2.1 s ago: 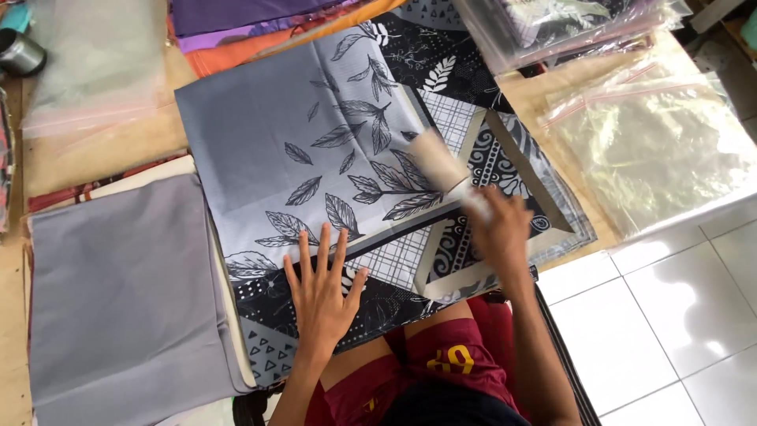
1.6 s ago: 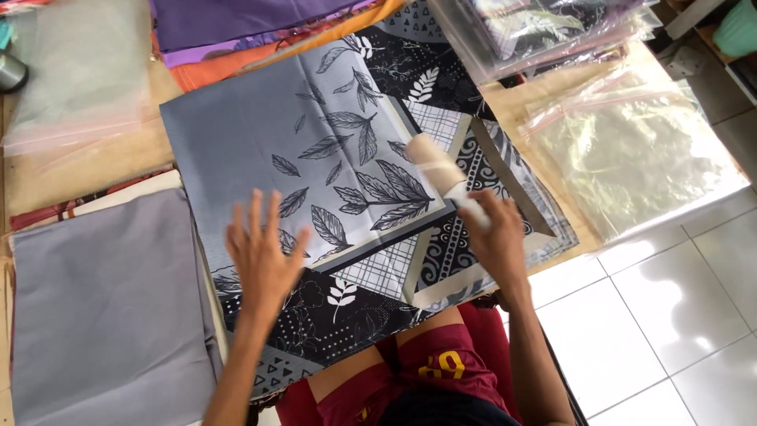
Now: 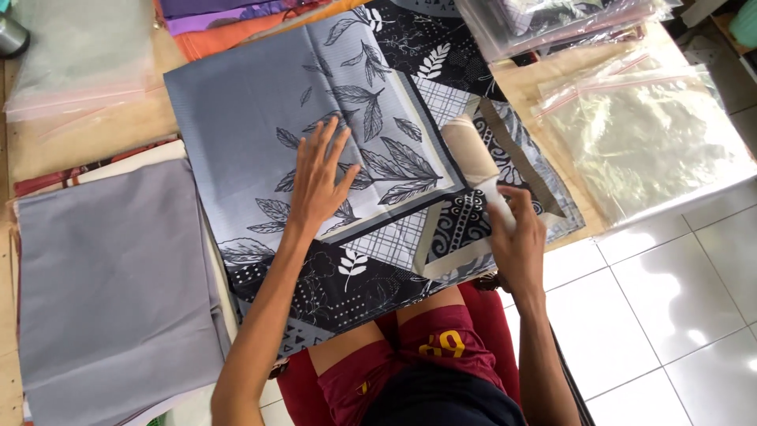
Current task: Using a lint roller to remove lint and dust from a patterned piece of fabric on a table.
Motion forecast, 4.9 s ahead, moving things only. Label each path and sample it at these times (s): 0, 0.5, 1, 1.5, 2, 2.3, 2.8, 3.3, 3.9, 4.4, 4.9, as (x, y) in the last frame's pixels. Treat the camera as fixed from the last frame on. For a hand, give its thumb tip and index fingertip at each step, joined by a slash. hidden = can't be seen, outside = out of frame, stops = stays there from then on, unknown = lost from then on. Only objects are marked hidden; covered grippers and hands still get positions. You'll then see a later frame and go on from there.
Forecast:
lint roller with white handle: (474, 160) (509, 164) (466, 225) (543, 214) (489, 243) (574, 212) (592, 198) (382, 131) (367, 317) (260, 234) (264, 235)
left hand: (359, 164)/(350, 128) (314, 296)/(289, 249) (427, 287)/(408, 231) (445, 298)/(432, 240) (444, 300)/(408, 233) (438, 290)/(410, 233) (433, 292)/(406, 237) (242, 181)/(255, 172) (268, 158)/(276, 138) (243, 163)/(249, 154) (243, 160)/(240, 155)
right hand: (490, 209)/(498, 192) (524, 210)/(530, 196) (489, 281)/(491, 263) (551, 267)/(554, 261) (511, 297)/(511, 278) (575, 263)/(582, 251) (587, 247)/(600, 236) (423, 175)/(415, 157) (406, 302)/(395, 288) (298, 233)/(292, 219) (308, 232)/(295, 220)

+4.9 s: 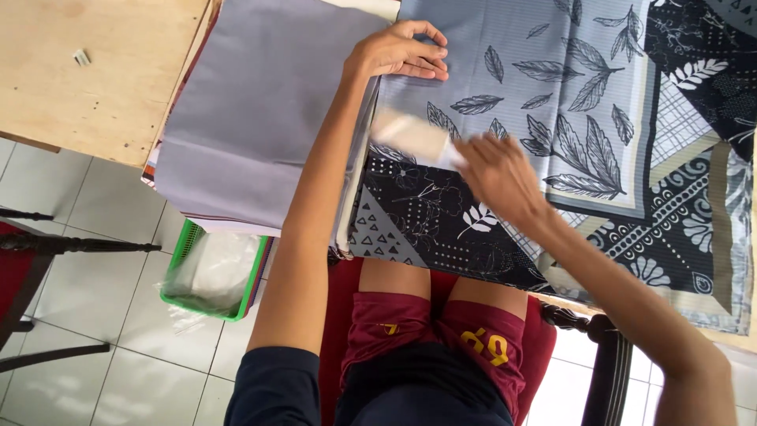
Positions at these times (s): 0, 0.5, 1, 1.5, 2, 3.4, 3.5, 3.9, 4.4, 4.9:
lint roller with white handle: (418, 138) (406, 198) (426, 224) (417, 274) (415, 269) (459, 293) (473, 270) (491, 245) (520, 184) (552, 260)
left hand: (448, 55)/(443, 49) (448, 57)/(444, 48) (448, 60)/(447, 49) (449, 60)/(446, 47) (452, 61)/(444, 47) (513, 102)/(527, 68) (514, 102)/(526, 68) (514, 103)/(526, 71) (519, 100)/(530, 66) (517, 95)/(528, 67)
right hand: (458, 161)/(454, 142) (457, 201)/(448, 204) (488, 220)/(479, 237) (471, 286)/(453, 269) (463, 276)/(465, 289) (520, 292)/(502, 283) (556, 260)/(538, 270) (554, 265)/(530, 263) (555, 213)/(554, 207) (569, 313)/(571, 292)

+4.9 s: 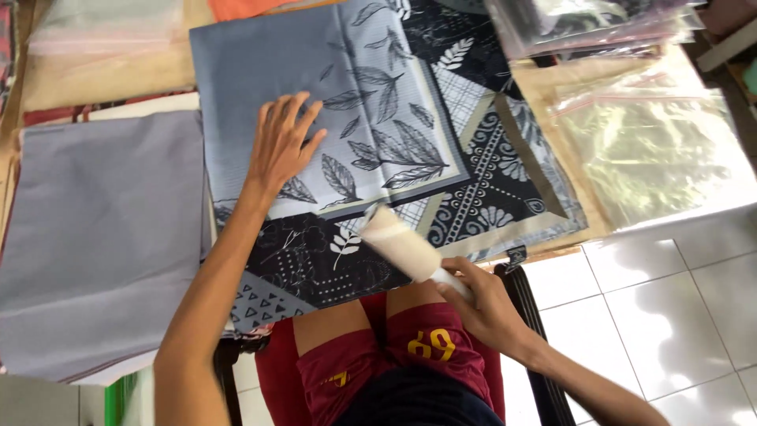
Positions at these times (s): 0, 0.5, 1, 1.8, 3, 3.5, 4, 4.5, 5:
lint roller with white handle: (407, 250) (410, 239) (517, 211) (424, 250) (420, 256) (474, 223) (542, 204) (547, 204) (524, 208)
left hand: (324, 129)/(318, 105) (393, 252)/(372, 200) stops
right hand: (440, 287)/(434, 268) (441, 294)/(424, 287) (516, 268)/(507, 272) (451, 306)/(438, 304) (445, 309)/(434, 312) (484, 274)/(473, 275) (543, 261)/(530, 256) (546, 264)/(533, 257) (535, 271)/(517, 262)

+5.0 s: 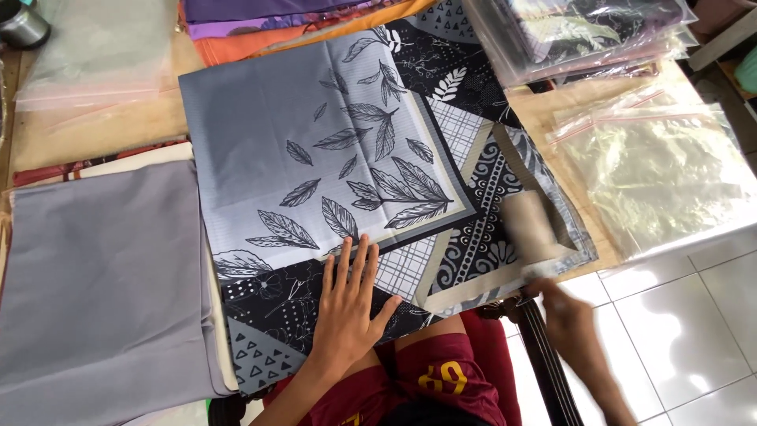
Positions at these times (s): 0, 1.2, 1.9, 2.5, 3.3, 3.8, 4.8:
lint roller with white handle: (532, 234) (541, 166) (521, 162) (517, 146) (513, 150) (522, 154) (410, 196)
left hand: (402, 296)/(376, 243) (399, 273)/(367, 225) (400, 274)/(371, 228) (384, 196)/(357, 155) (371, 189)/(360, 155) (372, 188)/(361, 154) (361, 187)/(360, 156)
right hand: (549, 299)/(529, 291) (550, 207)/(556, 197) (526, 202)/(531, 185) (520, 188)/(529, 175) (514, 198)/(522, 183) (520, 202)/(531, 186) (432, 242)/(426, 227)

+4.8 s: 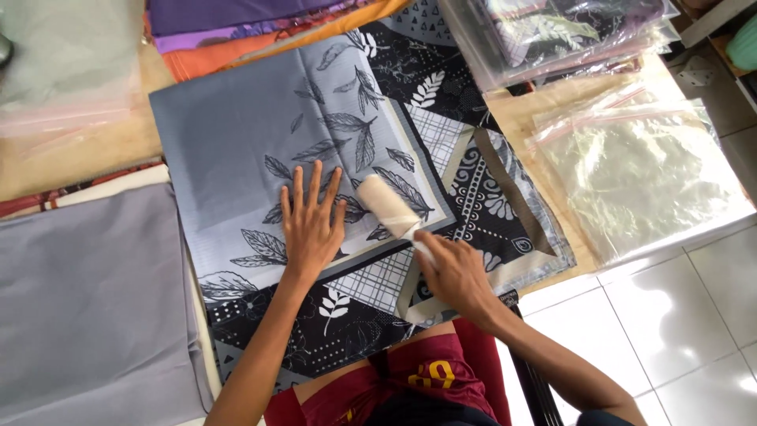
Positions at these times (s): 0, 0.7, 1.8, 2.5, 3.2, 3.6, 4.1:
lint roller with white handle: (393, 211) (410, 185) (400, 248) (462, 238) (534, 230) (451, 267) (526, 209)
left hand: (343, 203)/(340, 171) (345, 202)/(341, 170) (343, 201)/(340, 169) (343, 200)/(336, 167) (343, 202)/(336, 168) (345, 202)/(337, 168) (317, 191)/(307, 158)
right hand: (416, 256)/(409, 241) (424, 225)/(427, 214) (429, 294)/(422, 273) (486, 284)/(485, 264) (540, 274)/(542, 261) (476, 318)/(473, 300) (538, 265)/(546, 245)

